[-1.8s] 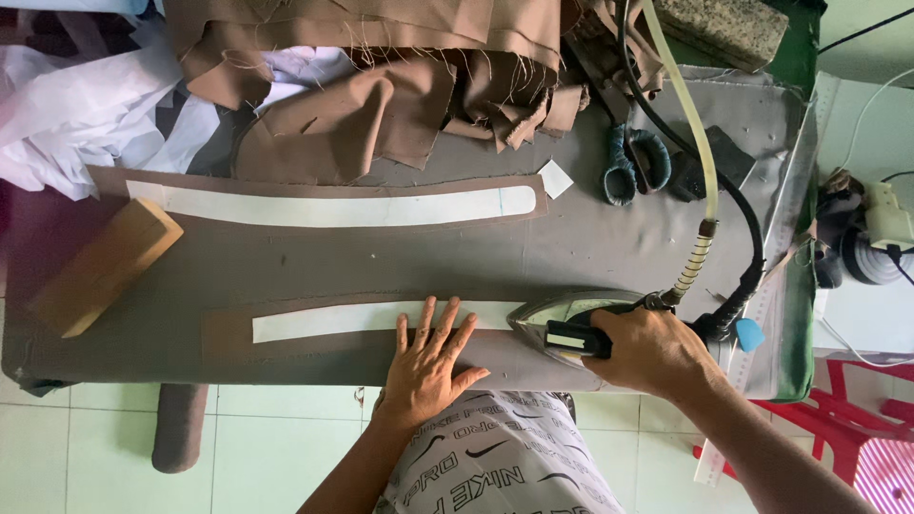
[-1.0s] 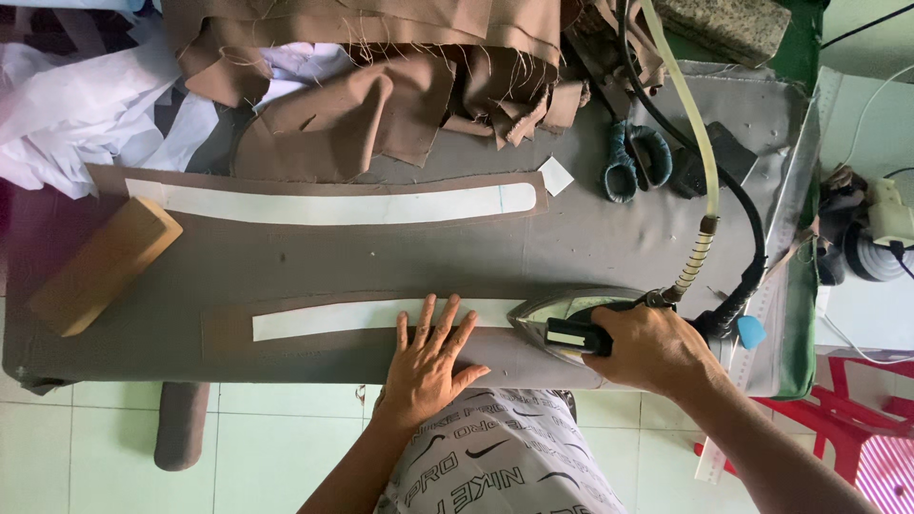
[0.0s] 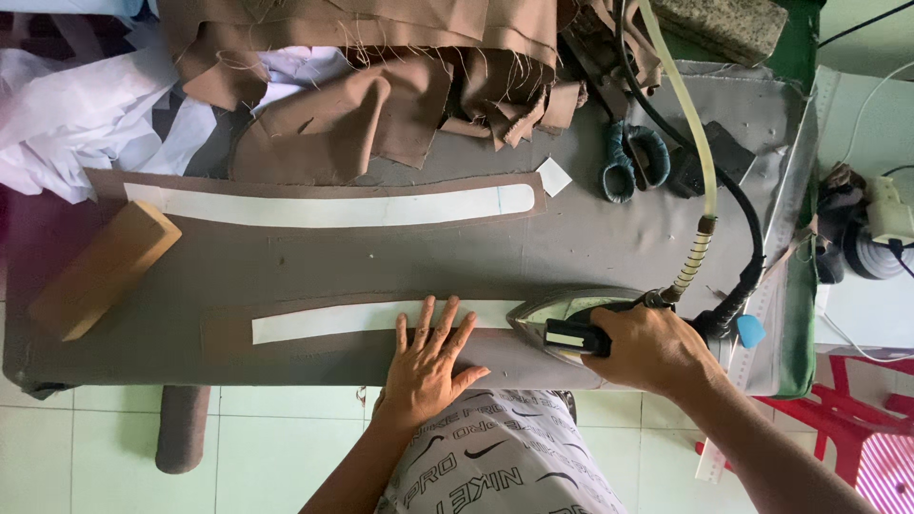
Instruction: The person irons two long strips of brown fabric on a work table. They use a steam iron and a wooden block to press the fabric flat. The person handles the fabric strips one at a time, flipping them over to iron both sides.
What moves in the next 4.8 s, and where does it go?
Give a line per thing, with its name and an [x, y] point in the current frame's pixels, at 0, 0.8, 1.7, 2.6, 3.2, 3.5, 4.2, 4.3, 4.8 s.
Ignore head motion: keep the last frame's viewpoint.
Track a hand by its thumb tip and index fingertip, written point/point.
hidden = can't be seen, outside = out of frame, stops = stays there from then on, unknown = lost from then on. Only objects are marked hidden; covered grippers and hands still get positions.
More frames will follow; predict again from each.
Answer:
steam iron: [596, 327] [597, 327] [596, 326] [596, 327] [596, 327] [596, 328] [599, 324] [612, 318] [665, 301]
right hand: [593, 351]/[604, 338] [590, 355]/[604, 339] [591, 352]/[604, 342] [590, 352]/[603, 340] [591, 353]/[603, 338] [591, 351]/[605, 339] [587, 336]/[604, 322] [595, 324]/[616, 310] [645, 293]/[667, 294]

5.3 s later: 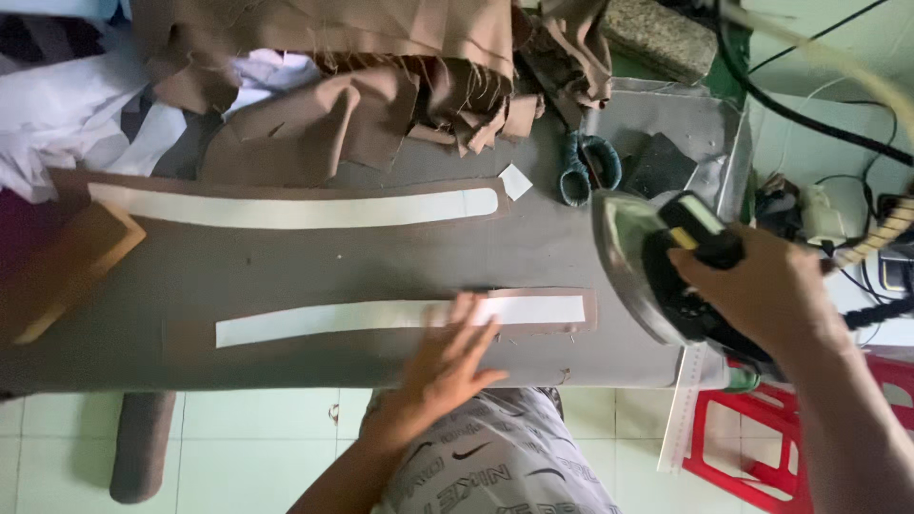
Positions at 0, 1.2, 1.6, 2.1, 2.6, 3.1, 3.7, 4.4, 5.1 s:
steam iron: [688, 274] [508, 319] [506, 320] [505, 318] [504, 314] [504, 316] [569, 324] [450, 322] [417, 314]
left hand: [505, 374]/[495, 313] [369, 346]/[326, 304] [281, 334]/[210, 316] [388, 324]/[337, 283] [393, 318]/[351, 274] [400, 324]/[353, 275] [401, 327]/[357, 279] [349, 340]/[296, 303] [290, 330]/[224, 312]
right hand: [680, 263]/[708, 265] [499, 347]/[510, 326] [498, 337]/[512, 330] [493, 335]/[508, 323] [495, 334]/[508, 323] [494, 339]/[509, 324] [560, 331]/[572, 313] [428, 348]/[446, 329] [390, 334]/[412, 320]

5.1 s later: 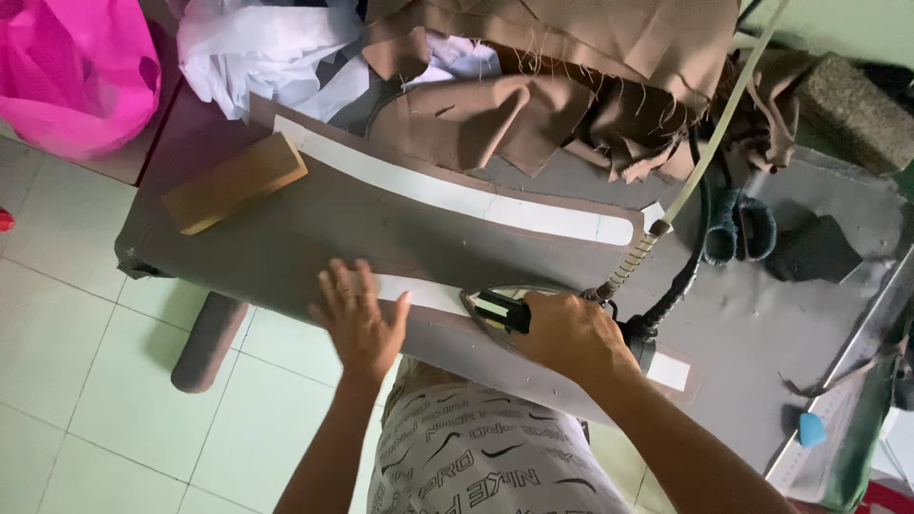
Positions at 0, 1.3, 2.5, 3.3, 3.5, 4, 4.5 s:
left hand: [412, 296]/[363, 261] [445, 303]/[422, 262] stops

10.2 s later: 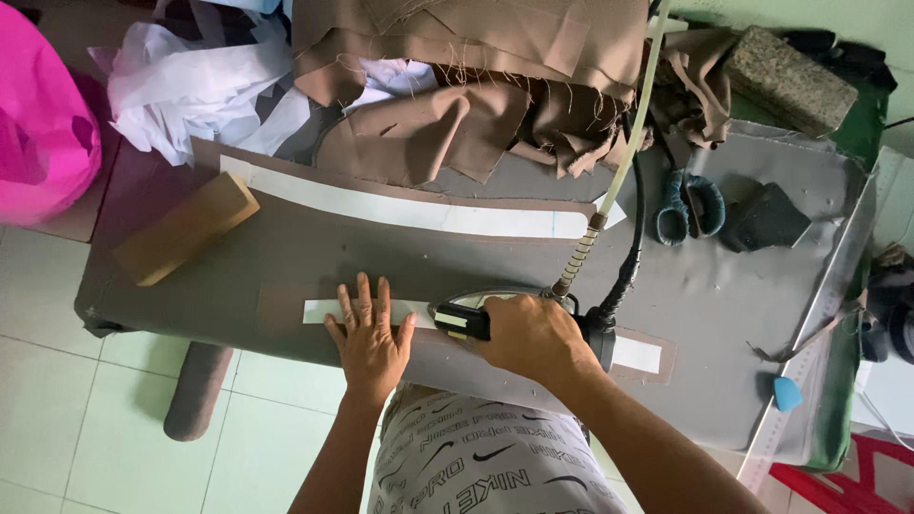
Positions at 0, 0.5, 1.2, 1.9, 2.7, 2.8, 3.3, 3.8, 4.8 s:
steam iron: [514, 323] [513, 323] [514, 322] [513, 323] [597, 343] [600, 343] [562, 342] stops
left hand: [412, 319]/[384, 283] [412, 318]/[384, 282] [412, 318]/[384, 281] [413, 318]/[384, 281] [424, 319]/[403, 282] [423, 319]/[403, 282] [424, 319]/[402, 283] [456, 334]/[437, 295] [454, 334]/[433, 294]
right hand: [480, 343]/[496, 330] [478, 345]/[497, 329] [476, 343]/[497, 329] [479, 344]/[498, 330] [563, 344]/[584, 349] [573, 348]/[592, 351] [536, 361]/[551, 349] [531, 366]/[548, 341] [534, 358]/[550, 350]

